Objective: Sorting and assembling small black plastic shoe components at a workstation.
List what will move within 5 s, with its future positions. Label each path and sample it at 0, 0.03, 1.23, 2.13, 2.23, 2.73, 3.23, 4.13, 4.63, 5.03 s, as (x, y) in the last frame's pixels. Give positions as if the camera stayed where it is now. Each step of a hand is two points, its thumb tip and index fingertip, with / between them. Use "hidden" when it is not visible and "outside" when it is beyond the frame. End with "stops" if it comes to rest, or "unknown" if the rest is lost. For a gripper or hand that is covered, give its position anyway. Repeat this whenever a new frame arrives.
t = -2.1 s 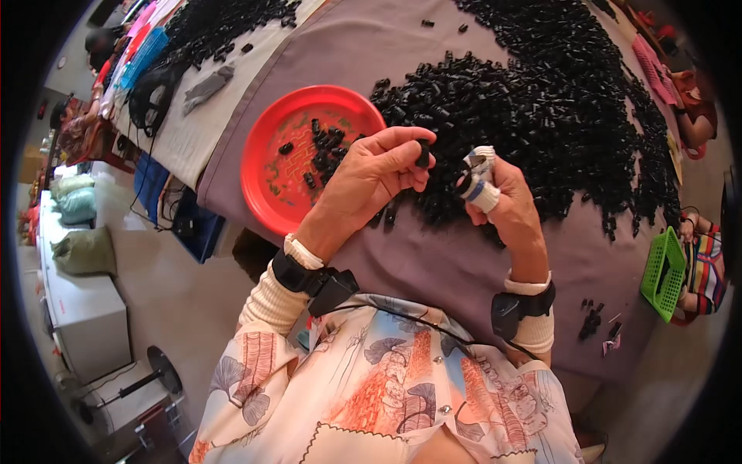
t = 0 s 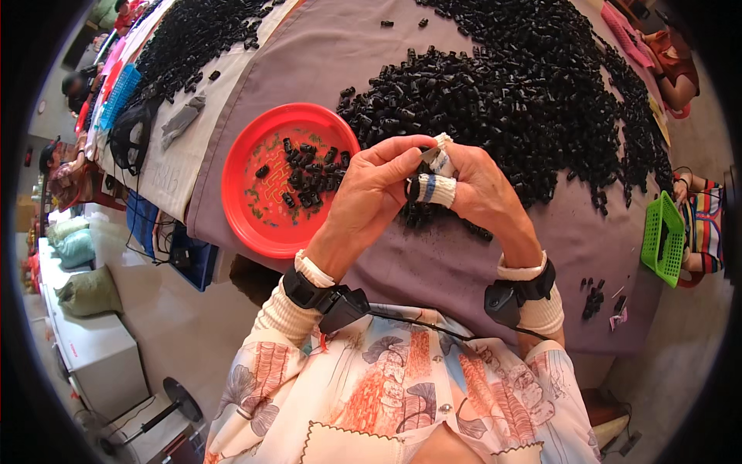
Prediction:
small metal trimming blade: (431, 155) (431, 155) (437, 145) (441, 151) (441, 152) (424, 156) (428, 153) (471, 150) (435, 153) (430, 157)
small black plastic piece: (423, 164) (423, 163) (419, 155) (422, 157) (422, 156) (405, 169) hidden hidden hidden hidden
left hand: (410, 147)/(430, 138) (409, 146)/(430, 137) (402, 144)/(415, 131) (411, 152)/(424, 138) (410, 152)/(424, 139) (386, 151)/(397, 137) (336, 175)/(340, 165) (409, 160)/(415, 155) (405, 139)/(424, 142) (405, 142)/(423, 145)
right hand: (416, 189)/(436, 179) (416, 189)/(436, 179) (414, 178)/(431, 169) (422, 173)/(427, 169) (420, 174)/(425, 170) (408, 176)/(412, 173) (415, 174)/(423, 175) (458, 169)/(461, 169) (412, 187)/(429, 175) (411, 191)/(428, 177)

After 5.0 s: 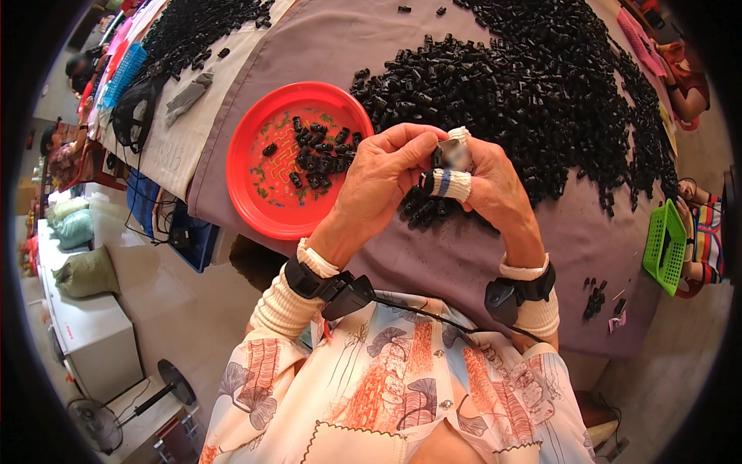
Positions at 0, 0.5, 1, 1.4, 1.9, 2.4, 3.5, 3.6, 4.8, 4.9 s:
small metal trimming blade: (449, 147) (448, 151) (446, 152) (446, 155) (450, 146) (447, 154) (451, 151) (451, 151) (472, 142) (474, 144)
left hand: (425, 130)/(443, 135) (427, 138)/(445, 136) (429, 141)/(445, 139) (431, 143)/(444, 142) (426, 134)/(444, 137) (431, 141)/(446, 142) (427, 155)/(439, 147) (430, 158)/(440, 149) (401, 180)/(401, 161) (415, 192)/(420, 177)
right hand: (427, 181)/(445, 168) (427, 185)/(443, 172) (424, 187)/(443, 177) (425, 186)/(439, 177) (426, 178)/(442, 176) (426, 187)/(440, 179) (428, 187)/(438, 175) (429, 189)/(437, 176) (459, 161)/(465, 160) (462, 162)/(466, 162)

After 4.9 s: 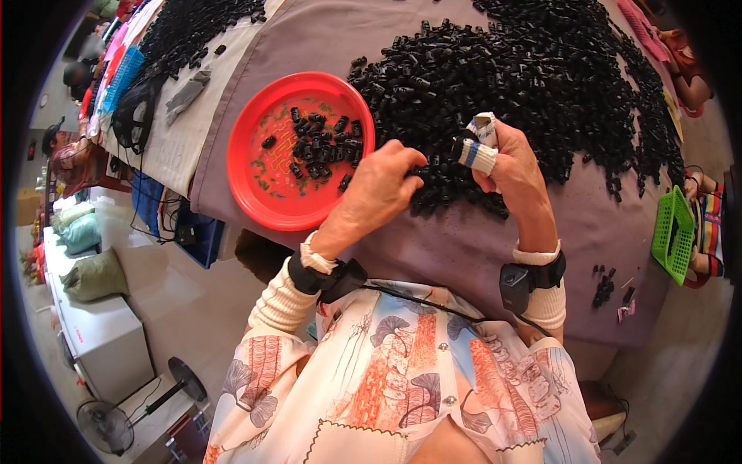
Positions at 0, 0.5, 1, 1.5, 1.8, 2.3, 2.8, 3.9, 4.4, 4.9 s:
small metal trimming blade: (475, 126) (472, 126) (456, 104) (462, 100) (463, 100) (464, 107) (463, 111) (443, 118) (444, 124) (444, 125)
small black plastic piece: (419, 172) (410, 126) (431, 105) (429, 106) (439, 118) (438, 124) (425, 116) (432, 127) (435, 135) (436, 137)
left hand: (416, 178)/(421, 163) (401, 119)/(411, 110) (410, 89)/(432, 81) (399, 96)/(419, 84) (411, 112)/(425, 98) (420, 120)/(431, 109) (411, 104)/(430, 95) (416, 120)/(433, 103) (421, 120)/(437, 109) (427, 119)/(441, 108)
right hand: (464, 146)/(468, 145) (456, 150)/(458, 140) (426, 142)/(447, 132) (437, 131)/(448, 122) (443, 128)/(449, 122) (442, 137)/(446, 123) (435, 140)/(445, 123) (425, 152)/(441, 145) (426, 159)/(441, 149) (425, 158)/(445, 155)

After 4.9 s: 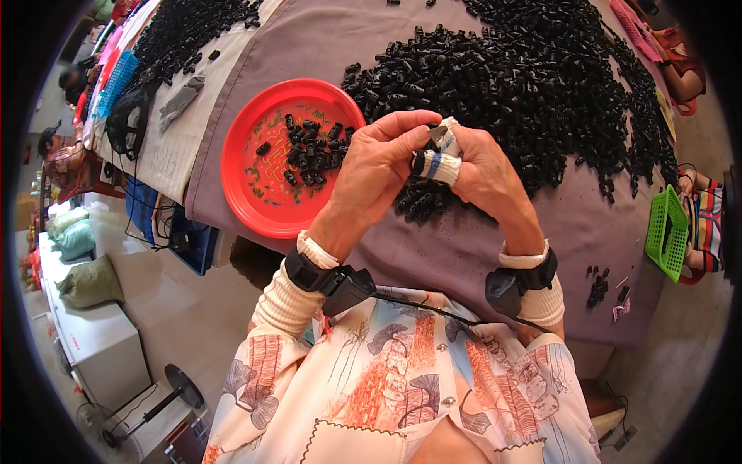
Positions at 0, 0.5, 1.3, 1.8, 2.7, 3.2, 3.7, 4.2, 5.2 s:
small metal trimming blade: (438, 133) (446, 129) (444, 136) (439, 138) (440, 129) (454, 116) (463, 127) (455, 134) (446, 120)
small black plastic piece: (430, 145) (430, 138) (437, 148) (432, 151) (428, 141) (310, 128) hidden hidden hidden
small black plastic piece: hidden hidden hidden hidden hidden hidden hidden (418, 163) (417, 123)
left hand: (421, 128)/(435, 116) (415, 126)/(432, 117) (426, 137)/(437, 121) (427, 138)/(436, 122) (416, 134)/(426, 121) (308, 126)/(309, 117) (415, 205)/(412, 192) (413, 172)/(405, 166) (397, 111)/(423, 98)
right hand: (420, 166)/(439, 162) (424, 162)/(441, 159) (425, 172)/(438, 164) (421, 172)/(433, 167) (417, 166)/(430, 157) (461, 145)/(452, 145) (453, 143)/(457, 153) (451, 158)/(445, 153) (422, 153)/(434, 140)

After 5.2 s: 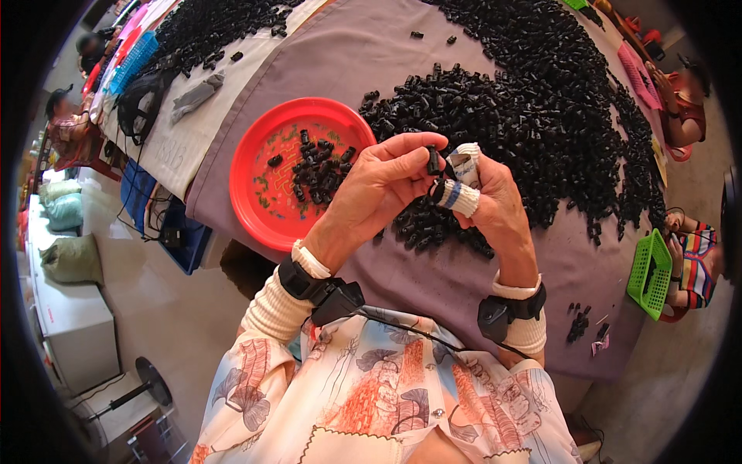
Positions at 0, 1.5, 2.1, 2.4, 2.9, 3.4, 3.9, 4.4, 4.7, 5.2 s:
small metal trimming blade: (458, 160) (455, 163) (445, 167) (443, 170) (440, 174) (439, 173) (444, 171) (440, 177) (439, 181) (450, 172)
small black plastic piece: (432, 160) (427, 169) (433, 174) (435, 178) (432, 184) (430, 182) (431, 178) (430, 187) (430, 192) (422, 179)
left hand: (417, 147)/(440, 138) (415, 161)/(430, 149) (420, 164)/(436, 152) (424, 168)/(438, 156) (424, 170)/(437, 160) (422, 167)/(438, 159) (420, 166)/(437, 159) (422, 173)/(437, 164) (423, 176)/(436, 165) (410, 165)/(428, 158)
right hand: (434, 188)/(445, 177) (431, 188)/(441, 180) (425, 198)/(439, 192) (423, 203)/(437, 194) (422, 204)/(432, 195) (420, 202)/(431, 198) (419, 204)/(435, 198) (418, 210)/(432, 202) (420, 212)/(431, 207) (432, 194)/(439, 194)

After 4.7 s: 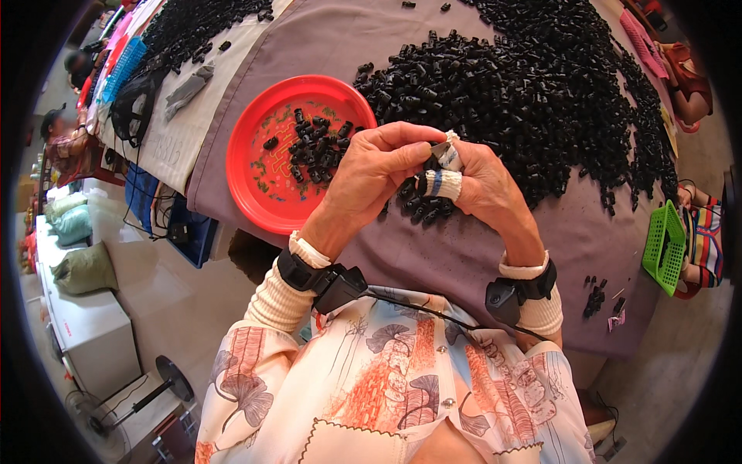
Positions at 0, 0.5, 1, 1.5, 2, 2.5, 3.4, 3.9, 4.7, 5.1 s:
small metal trimming blade: (441, 150) (452, 140) (464, 139) (473, 136) (466, 144) (462, 136) (460, 120) (458, 127) (448, 145) (443, 145)
small black plastic piece: (431, 161) (422, 148) (374, 132) hidden hidden hidden hidden hidden hidden hidden
small black plastic piece: hidden hidden hidden hidden hidden (433, 156) (428, 136) (422, 131) (432, 151) (433, 154)
left hand: (423, 145)/(436, 133) (408, 133)/(427, 126) (358, 125)/(374, 114) (385, 164)/(387, 154) (410, 196)/(411, 185) (425, 147)/(430, 141) (410, 124)/(424, 115) (403, 120)/(421, 108) (419, 135)/(440, 130) (422, 135)/(441, 131)
right hand: (422, 183)/(435, 177) (435, 164)/(442, 163) (458, 159)/(450, 161) (465, 154)/(466, 165) (456, 162)/(460, 168) (444, 163)/(441, 139) (436, 150)/(438, 130) (437, 154)/(441, 141) (428, 175)/(438, 168) (424, 177)/(438, 171)

